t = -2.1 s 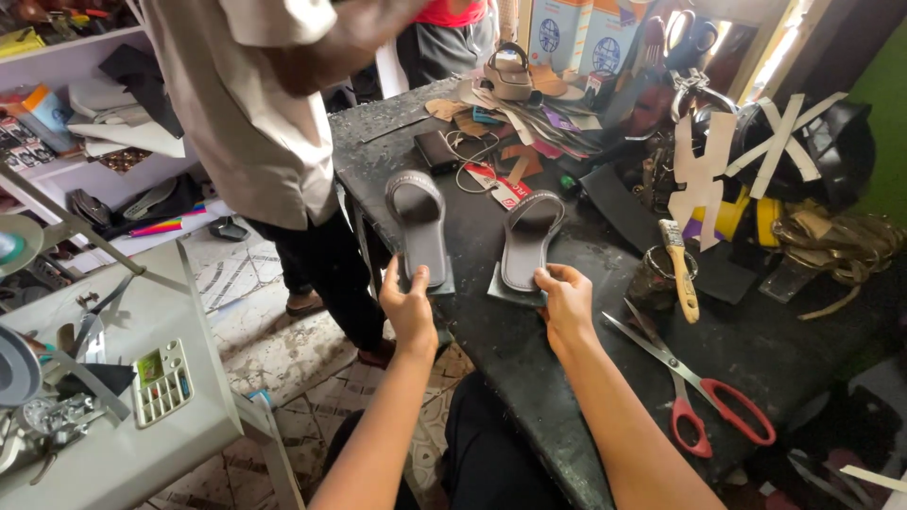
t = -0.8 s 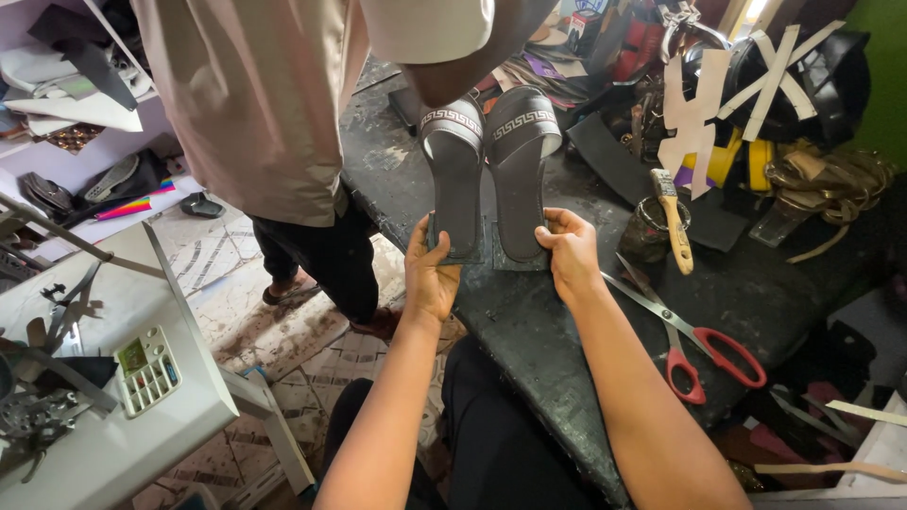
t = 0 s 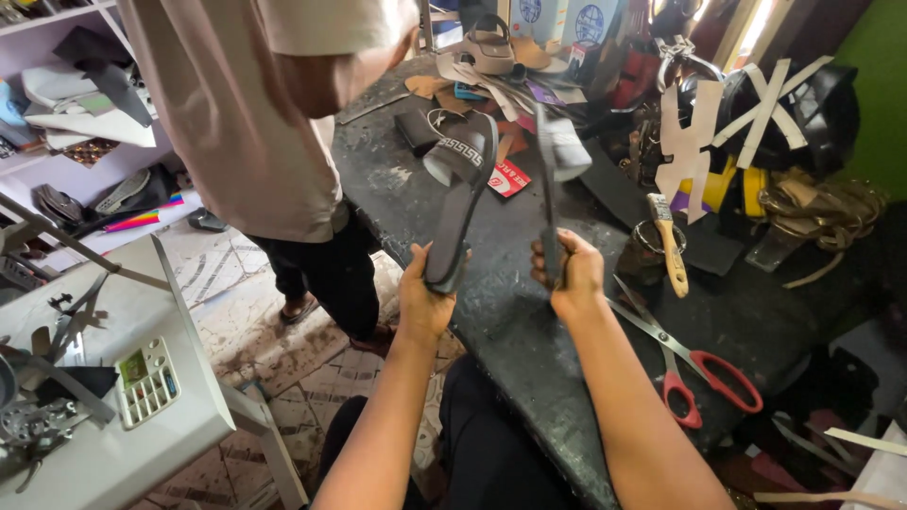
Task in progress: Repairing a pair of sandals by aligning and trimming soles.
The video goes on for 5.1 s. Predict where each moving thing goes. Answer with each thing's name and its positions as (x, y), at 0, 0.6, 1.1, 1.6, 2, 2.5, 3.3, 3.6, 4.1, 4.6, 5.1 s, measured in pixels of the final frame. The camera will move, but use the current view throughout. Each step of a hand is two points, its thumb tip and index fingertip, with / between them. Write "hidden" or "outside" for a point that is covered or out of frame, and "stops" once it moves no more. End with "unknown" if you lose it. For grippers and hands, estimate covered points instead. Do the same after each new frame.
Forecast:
dark brown slide sandal with patterned strap: (459, 198) (512, 206) (482, 217) (462, 217) (456, 217) (454, 216) (456, 213) (458, 218) (455, 217) (457, 215) (464, 223)
dark brown slide sandal with patterned strap: (554, 191) (558, 189) (519, 197) (504, 202) (518, 206) (523, 204) (535, 201) (532, 209) (534, 217) (531, 216) (537, 206)
left hand: (412, 245)/(442, 238) (481, 236)/(505, 250) (426, 230)/(491, 229) (447, 245)/(477, 236) (432, 253)/(469, 230) (435, 238)/(471, 229) (480, 258)/(478, 234) (479, 256)/(476, 234) (451, 242)/(465, 229) (448, 242)/(450, 232) (445, 245)/(445, 237)
right hand: (559, 234)/(546, 228) (543, 216)/(520, 223) (533, 229)/(512, 224) (543, 219)/(514, 212) (539, 227)/(528, 217) (538, 229)/(531, 221) (552, 225)/(538, 221) (553, 227)/(539, 228) (548, 235)/(535, 236) (546, 233)/(536, 235) (553, 229)/(543, 225)

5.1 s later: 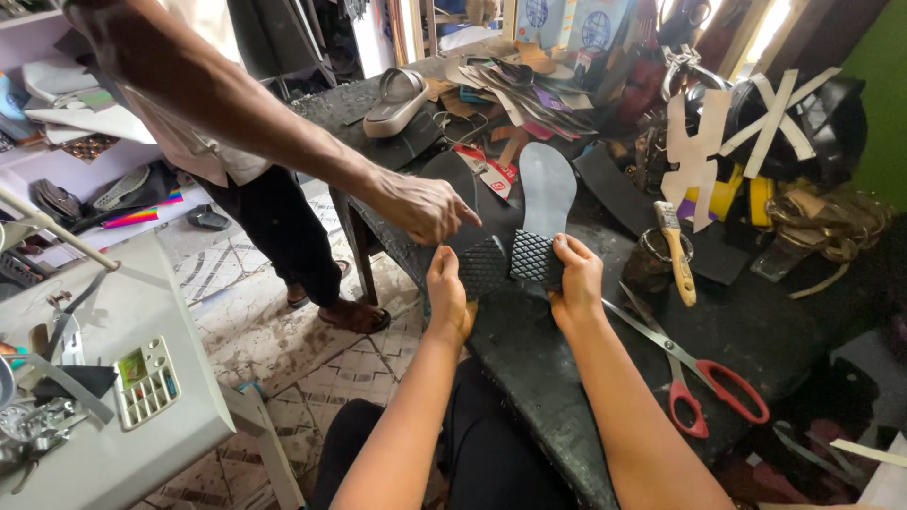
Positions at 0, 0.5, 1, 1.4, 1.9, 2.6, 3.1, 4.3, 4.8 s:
dark brown slide sandal with patterned strap: (468, 227) (463, 213) (461, 202) (458, 225) (455, 216) (442, 228) (469, 393) (582, 421) (575, 424)
large red-handled scissors: (680, 356) (680, 356) (680, 356) (680, 356) (680, 356) (676, 373) (678, 412) (682, 376) (686, 390)
left hand: (448, 249)/(448, 241) (450, 242)/(466, 237) (451, 255)/(452, 245) (435, 245)/(445, 236) (429, 241)/(458, 241) (429, 268)/(443, 260) (504, 352)/(495, 316) (533, 370)/(573, 344) (568, 358)/(522, 302)
right hand: (558, 235)/(548, 231) (559, 235)/(548, 231) (563, 231)/(555, 227) (546, 243)/(568, 235) (542, 255)/(556, 234) (660, 405)/(700, 381) (679, 446)/(671, 425) (712, 434)/(689, 386) (652, 439)/(676, 376)

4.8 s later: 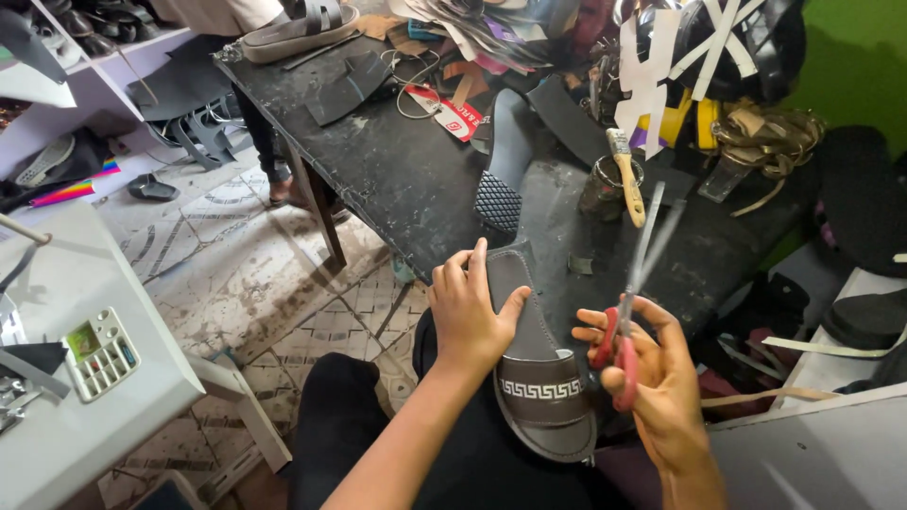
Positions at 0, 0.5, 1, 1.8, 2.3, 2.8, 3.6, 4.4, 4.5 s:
dark brown slide sandal with patterned strap: (533, 351) (530, 348) (498, 365) (441, 429) (406, 431) (421, 394) (386, 376) (322, 256) (340, 243)
large red-handled scissors: (626, 305) (533, 227) (551, 256) (532, 364) (590, 354) (563, 325) (524, 342) (518, 369) (510, 395)
left hand: (526, 291)/(478, 241) (496, 298)/(477, 273) (493, 305)/(491, 289) (419, 311)/(432, 282) (380, 297)/(411, 283) (451, 351)/(460, 323) (334, 366)/(349, 340) (391, 330)/(375, 285) (386, 322)/(377, 279)
right hand: (598, 354)/(622, 297) (541, 253)/(552, 230) (527, 308)/(562, 269) (530, 415)/(551, 358) (573, 409)/(589, 357) (573, 413)/(536, 371) (471, 381)/(500, 401) (492, 448)/(489, 394) (490, 480)/(478, 419)

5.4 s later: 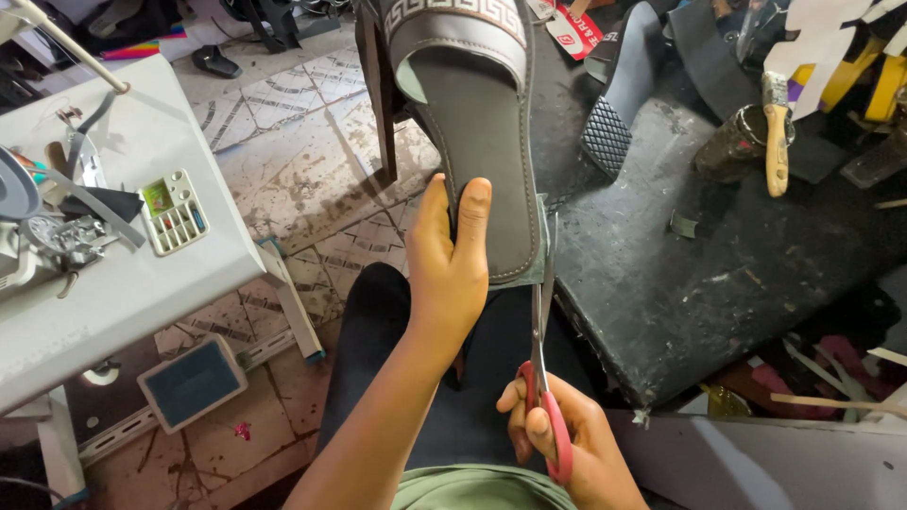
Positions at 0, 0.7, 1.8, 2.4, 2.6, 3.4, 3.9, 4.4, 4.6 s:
dark brown slide sandal with patterned strap: (475, 120) (478, 129) (486, 134) (485, 135) (500, 144) (502, 147) (506, 148) (505, 148) (514, 154)
left hand: (479, 185)/(485, 203) (479, 192)/(490, 201) (483, 196)/(484, 218) (485, 199)/(484, 218) (500, 210)/(497, 222) (499, 211)/(497, 221) (505, 212)/(501, 225) (501, 210)/(497, 224) (510, 218)/(504, 232)
right hand: (526, 411)/(504, 406) (540, 430)/(523, 440) (529, 422)/(523, 446) (531, 422)/(525, 445) (525, 416)/(519, 437) (525, 419)/(525, 444) (531, 419)/(525, 445) (522, 413)/(524, 441) (533, 407)/(517, 430)

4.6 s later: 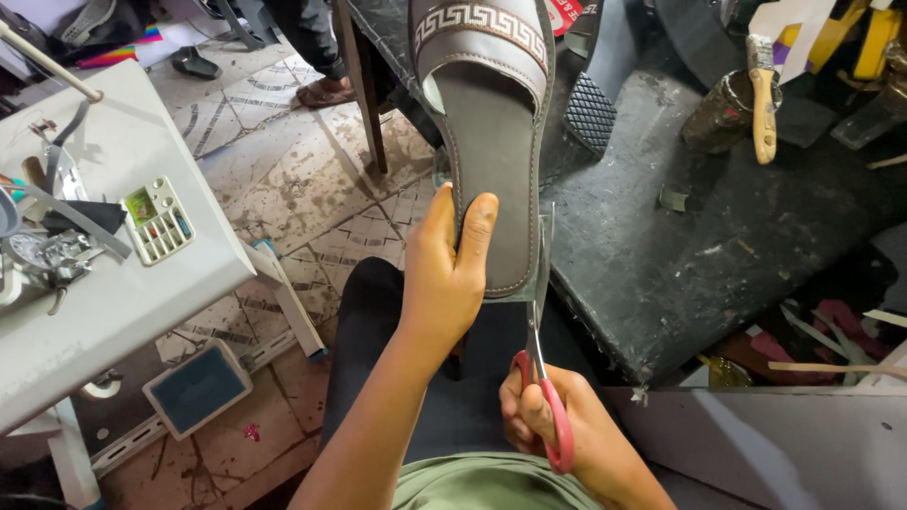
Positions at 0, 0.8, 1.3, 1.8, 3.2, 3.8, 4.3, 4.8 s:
dark brown slide sandal with patterned strap: (489, 135) (483, 134) (490, 133) (487, 137) (506, 141) (509, 142) (512, 142) (520, 150)
left hand: (489, 200)/(485, 216) (484, 197)/(483, 216) (490, 198)/(491, 211) (488, 200)/(489, 215) (503, 208)/(492, 218) (506, 209)/(500, 222) (505, 212)/(505, 219) (512, 218)/(509, 228)
right hand: (525, 389)/(513, 413) (516, 391)/(528, 427) (522, 387)/(524, 421) (513, 385)/(526, 424) (519, 384)/(533, 426) (541, 377)/(524, 420) (525, 388)/(537, 428) (531, 385)/(533, 422)

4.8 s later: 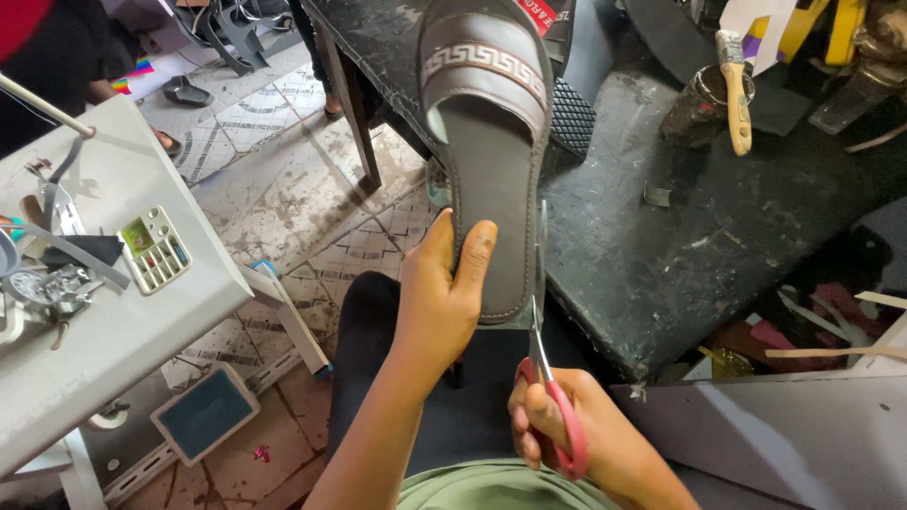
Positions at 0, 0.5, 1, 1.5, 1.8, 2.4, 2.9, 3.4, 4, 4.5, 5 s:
dark brown slide sandal with patterned strap: (490, 160) (485, 159) (500, 166) (497, 161) (513, 169) (506, 165) (505, 173) (518, 171) (525, 172) stops
large red-handled scissors: (539, 343) (537, 339) (543, 344) (541, 339) (548, 342) (543, 339) (541, 337) (550, 336) (555, 333) stops
left hand: (488, 227)/(487, 236) (483, 223)/(485, 227) (497, 234)/(497, 233) (491, 226)/(490, 232) (506, 240)/(499, 243) (499, 233)/(499, 230) (498, 239)/(495, 244) (508, 243)/(505, 242) (515, 245)/(504, 246) (510, 241)/(504, 245) (516, 244)/(509, 249)
right hand: (519, 389)/(526, 426) (517, 388)/(537, 429) (526, 386)/(524, 428) (516, 383)/(535, 425) (525, 383)/(528, 421) (518, 383)/(537, 424) (515, 380)/(536, 420) (526, 380)/(533, 409) (537, 381)/(540, 406) (521, 374)/(543, 411) (533, 377)/(535, 408)

